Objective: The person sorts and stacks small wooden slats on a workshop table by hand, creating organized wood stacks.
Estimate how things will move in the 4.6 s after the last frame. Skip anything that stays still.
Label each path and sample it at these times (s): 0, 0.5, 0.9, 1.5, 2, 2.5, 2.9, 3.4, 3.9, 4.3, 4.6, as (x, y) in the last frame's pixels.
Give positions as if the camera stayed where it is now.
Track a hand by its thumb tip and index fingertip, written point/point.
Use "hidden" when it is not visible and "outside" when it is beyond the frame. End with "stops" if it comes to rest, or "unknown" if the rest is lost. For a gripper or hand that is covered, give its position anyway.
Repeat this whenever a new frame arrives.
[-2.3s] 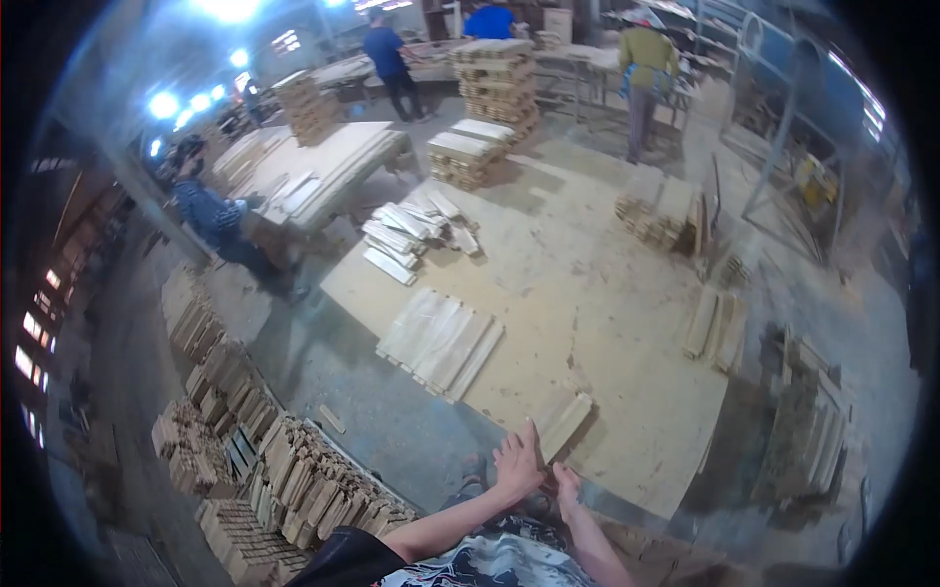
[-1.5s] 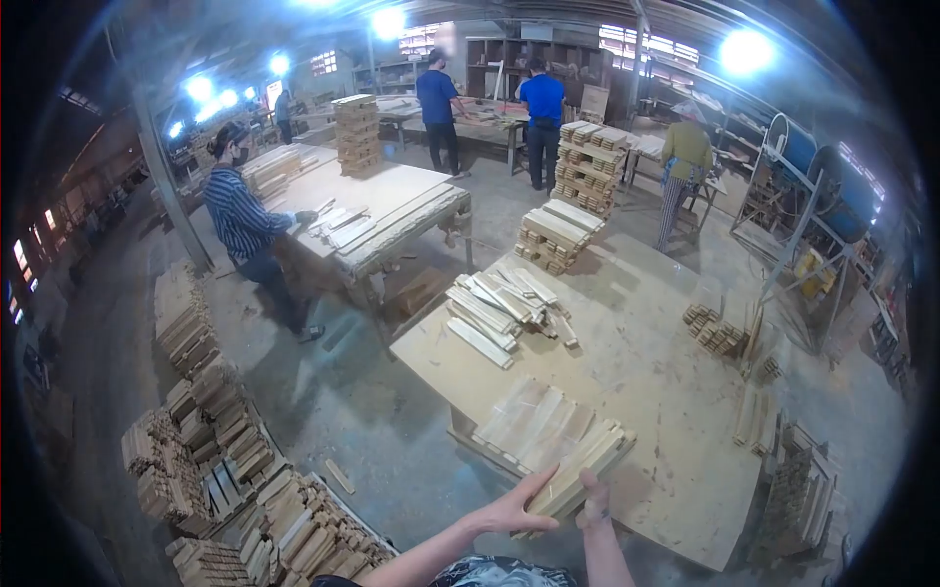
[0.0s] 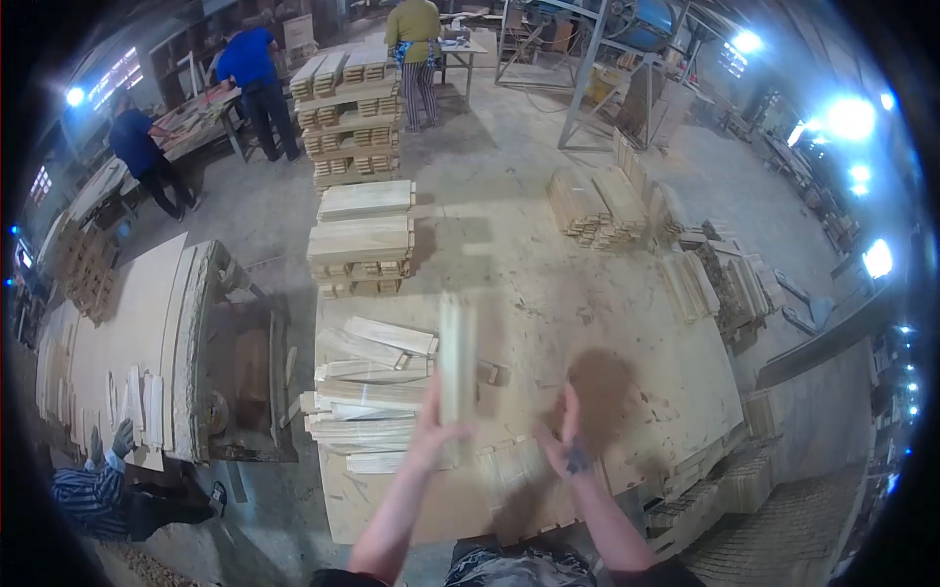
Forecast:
bundle of wooden slats: (457, 374) (329, 191) (336, 194) (325, 210) stops
set of wooden slats: (521, 484) (521, 484) (521, 484) (521, 484) (521, 484) (547, 475) (560, 474) stops
small bunch of wooden slats: (680, 289) (680, 289) (680, 289) (680, 289) (680, 289) (680, 289) (680, 289) (680, 289) (675, 292) (665, 397) (660, 427)
left hand: (472, 431)/(441, 368) (345, 221)/(313, 187) (348, 218)/(312, 194) (449, 465)/(440, 453) (520, 527)/(506, 523) (504, 513)/(488, 504) (513, 507)/(498, 498) (589, 457)/(582, 448) (649, 445)/(644, 436) (670, 424)/(653, 422) (659, 447)/(636, 442)
right hand: (531, 423)/(571, 385) (589, 473)/(621, 457) (588, 473)/(621, 457) (586, 473)/(616, 449) (626, 477)/(637, 459) (610, 481)/(622, 463) (629, 467)/(633, 452) (709, 337)/(717, 325) (674, 321)/(683, 300) (677, 419)/(664, 415) (669, 446)/(660, 446)

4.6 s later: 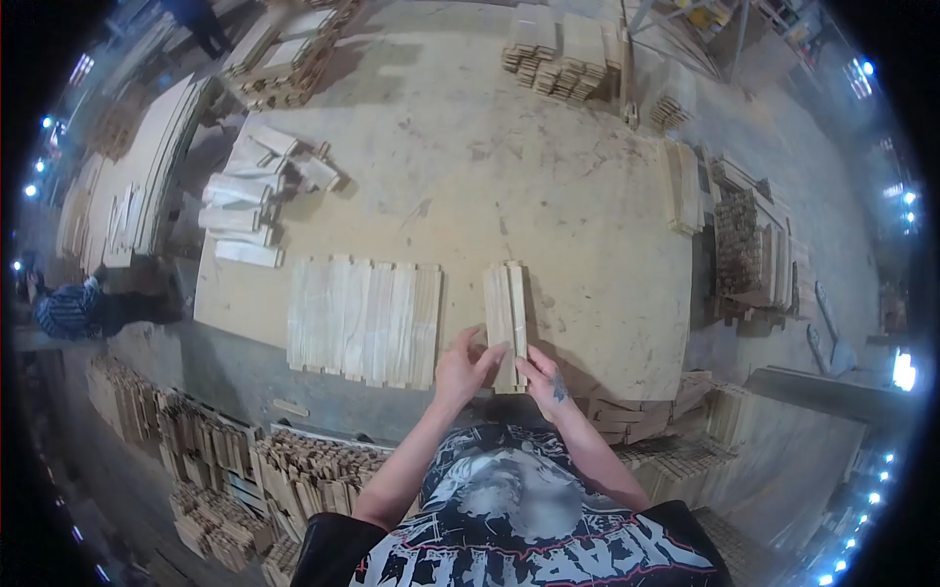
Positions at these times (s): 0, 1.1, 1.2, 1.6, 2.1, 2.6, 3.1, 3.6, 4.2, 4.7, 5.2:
set of wooden slats: (363, 321) (370, 325) (371, 326) (377, 322) (392, 323) (442, 349) (454, 350) (457, 350) (450, 345) stops
small bunch of wooden slats: (505, 323) (491, 335) (492, 331) (527, 328) (552, 346) (552, 346) (559, 341) (514, 359) (521, 366) (512, 367) (495, 365)
pale wooden slat: hidden hidden hidden (297, 314) (312, 311) (359, 343) (317, 299) stops
left hand: (497, 350)/(475, 329) (372, 336)/(351, 325) (319, 333)/(301, 325) (302, 328)/(292, 317) (313, 330)/(302, 318) (352, 365)/(345, 352) (295, 326)/(286, 323) (363, 382)/(353, 356) (355, 381)/(352, 372) (383, 388)/(388, 386) (412, 390)/(410, 384)
right hand: (517, 360)/(508, 352) (495, 363)/(507, 338) (496, 362)/(510, 336) (543, 360)/(553, 341) (541, 377)/(554, 357) (536, 398)/(541, 381) (563, 382)/(579, 364) (479, 416)/(495, 388) (514, 407)/(524, 386) (494, 404)/(498, 397) (463, 404)/(471, 396)

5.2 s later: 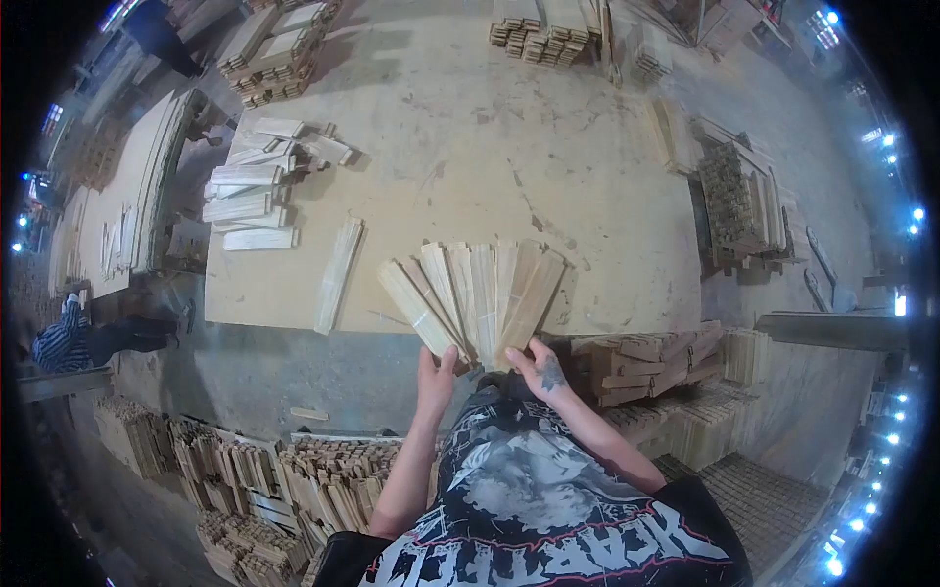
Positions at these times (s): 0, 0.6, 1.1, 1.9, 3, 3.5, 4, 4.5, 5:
set of wooden slats: (474, 301) (481, 298) (475, 292) (515, 250) (380, 175) (288, 3) (292, 19) (285, 26) (285, 26)
pale wooden slat: (338, 276) (338, 276) (338, 276) (338, 276) (338, 276) (338, 276) (338, 276) (344, 257) (240, 154)
left hand: (452, 347)/(447, 343) (482, 353)/(455, 338) (511, 342)/(461, 308) (562, 314)/(503, 249) (335, 211)/(348, 154) (285, 23)/(265, 6) (297, 26)/(269, 12) (341, 270)/(328, 243) (239, 167)/(251, 137)
right hand: (508, 350)/(512, 345) (501, 363)/(505, 335) (541, 318)/(533, 299) (529, 243)/(510, 219) (329, 147)/(383, 127) (457, 273)/(510, 238) (458, 275)/(512, 238) (461, 277)/(513, 237) (474, 279)/(514, 242)

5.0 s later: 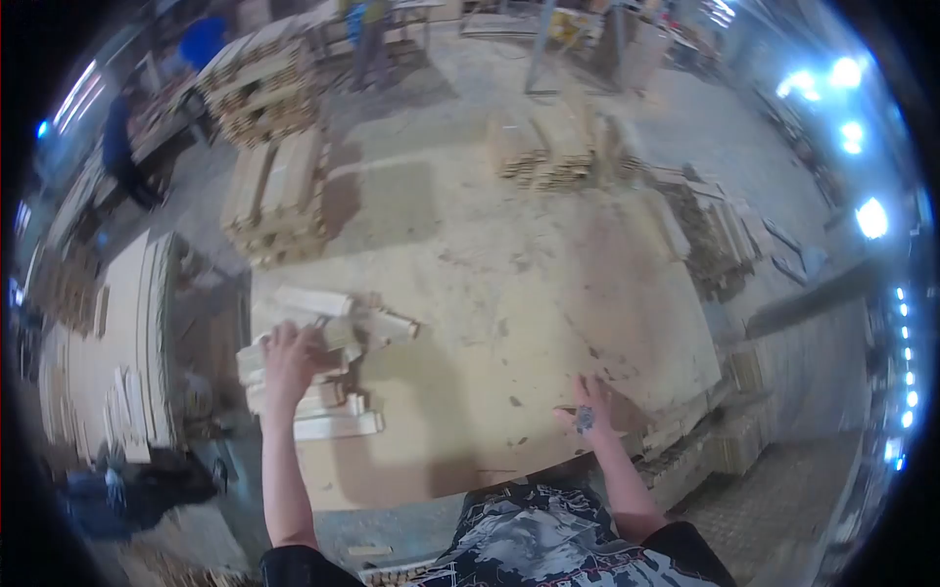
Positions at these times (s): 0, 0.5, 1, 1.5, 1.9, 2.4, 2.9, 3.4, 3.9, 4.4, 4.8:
bunch of wooden slats: (664, 225) (664, 225) (660, 218) (649, 235) (629, 319) (580, 405) (594, 392) (608, 387) (602, 390) (585, 396) (545, 411)
bunch of wooden slats: hidden hidden hidden hidden (647, 311) (648, 335) stops
grayish wooden slat: hidden hidden hidden hidden hidden hidden (517, 401) (512, 419) (513, 406) (505, 414) (508, 423)
left hand: (305, 364)/(312, 330) (492, 391)/(482, 366) (627, 313)/(615, 305) (656, 255)/(643, 257) (629, 345)/(618, 351) (576, 425)/(575, 425) (512, 438)/(507, 440) (579, 418)/(578, 401) (532, 425)/(522, 413) (513, 441)/(499, 433) (509, 446)/(499, 437)
right hand: (557, 415)/(580, 374) (659, 337)/(663, 332) (668, 231)/(677, 222) (659, 259)/(664, 245) (652, 348)/(656, 326) (596, 417)/(582, 413) (603, 411)/(600, 400) (622, 397)/(621, 388) (627, 402)/(629, 382) (611, 411)/(610, 388) (588, 429)/(584, 403)

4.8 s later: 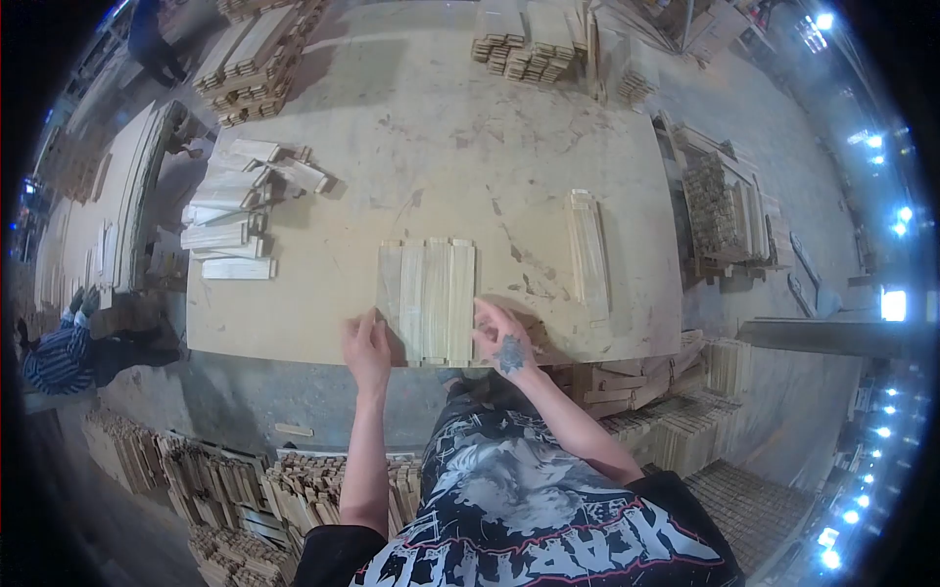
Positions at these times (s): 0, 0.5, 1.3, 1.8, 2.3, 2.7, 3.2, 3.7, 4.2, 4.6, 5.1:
bunch of wooden slats: (438, 301) (436, 299) (436, 299) (436, 299) (436, 299) (448, 302) (463, 301) (470, 303) (470, 304) (486, 303) (477, 307)
bunch of wooden slats: (587, 252) (590, 245) (646, 290) (645, 285) (628, 283) (560, 291) (604, 294) (596, 301) (599, 301) (618, 303) (608, 303)
whitish wooden slat: hidden hidden hidden hidden hidden hidden hidden hidden (562, 294) (537, 315) (541, 320)
left hand: (379, 324)/(372, 310) (462, 311)/(457, 292) (577, 269)/(571, 248) (516, 287)/(515, 265) (566, 276)/(559, 240) (520, 318)/(514, 288) (563, 316)/(558, 283) (569, 324)/(568, 291) (588, 329)/(590, 289) (564, 332)/(565, 301) (414, 297)/(390, 277)
right hand: (475, 336)/(479, 304) (582, 292)/(603, 278) (625, 330)/(623, 325) (634, 325)/(627, 318) (618, 330)/(621, 320) (563, 344)/(573, 327) (595, 339)/(594, 334) (590, 349)/(605, 340) (593, 344)/(617, 326) (623, 329)/(646, 313) (621, 327)/(637, 311)

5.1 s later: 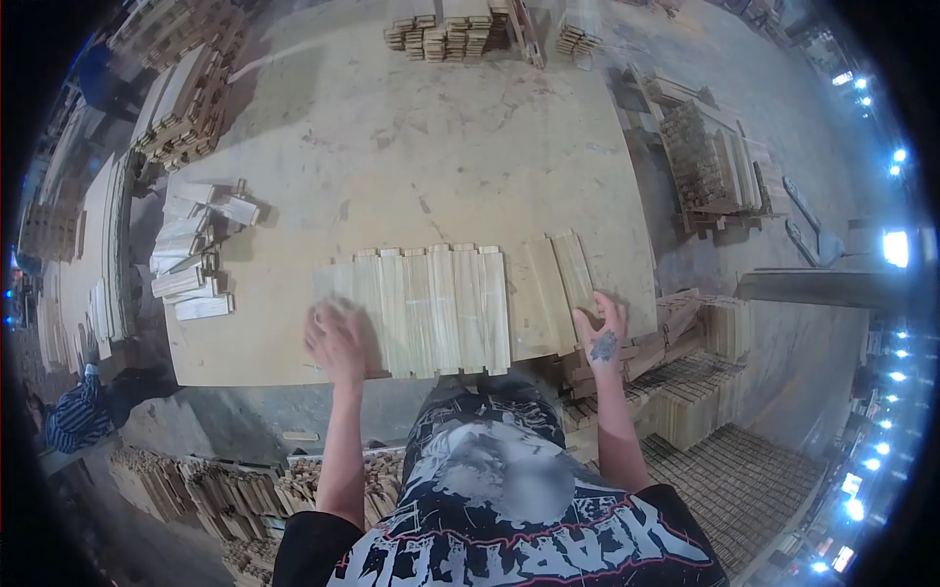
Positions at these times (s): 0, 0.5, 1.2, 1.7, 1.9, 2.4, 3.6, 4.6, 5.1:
bunch of wooden slats: (420, 311) (413, 313) (385, 338) (385, 338) (385, 338) (385, 338) (413, 332) (419, 330) (422, 331)
bunch of wooden slats: (560, 291) (529, 294) (507, 314) (507, 314) (507, 314) (507, 314) (489, 317) (486, 323) (481, 334)
grayish wooden slat: (327, 310) (329, 318) (316, 345) stops
whitish wooden slat: (496, 308) (496, 308) (496, 308) (498, 320) (456, 323) (275, 316) (266, 323) stops
left hand: (350, 314)/(323, 299) (334, 324)/(313, 316) (407, 425)/(404, 409) (439, 405)/(440, 395) (445, 391)/(449, 383) (267, 362)/(259, 356) (331, 389)/(327, 386) (380, 381)/(380, 384) (401, 383)/(402, 379)
right hand: (580, 314)/(597, 295) (547, 318)/(557, 297) (483, 415)/(486, 408) (493, 391)/(490, 397) (461, 411)/(455, 415) (540, 370)/(552, 373) (514, 360)/(526, 344) (485, 361)/(499, 353) (466, 378)/(473, 367)

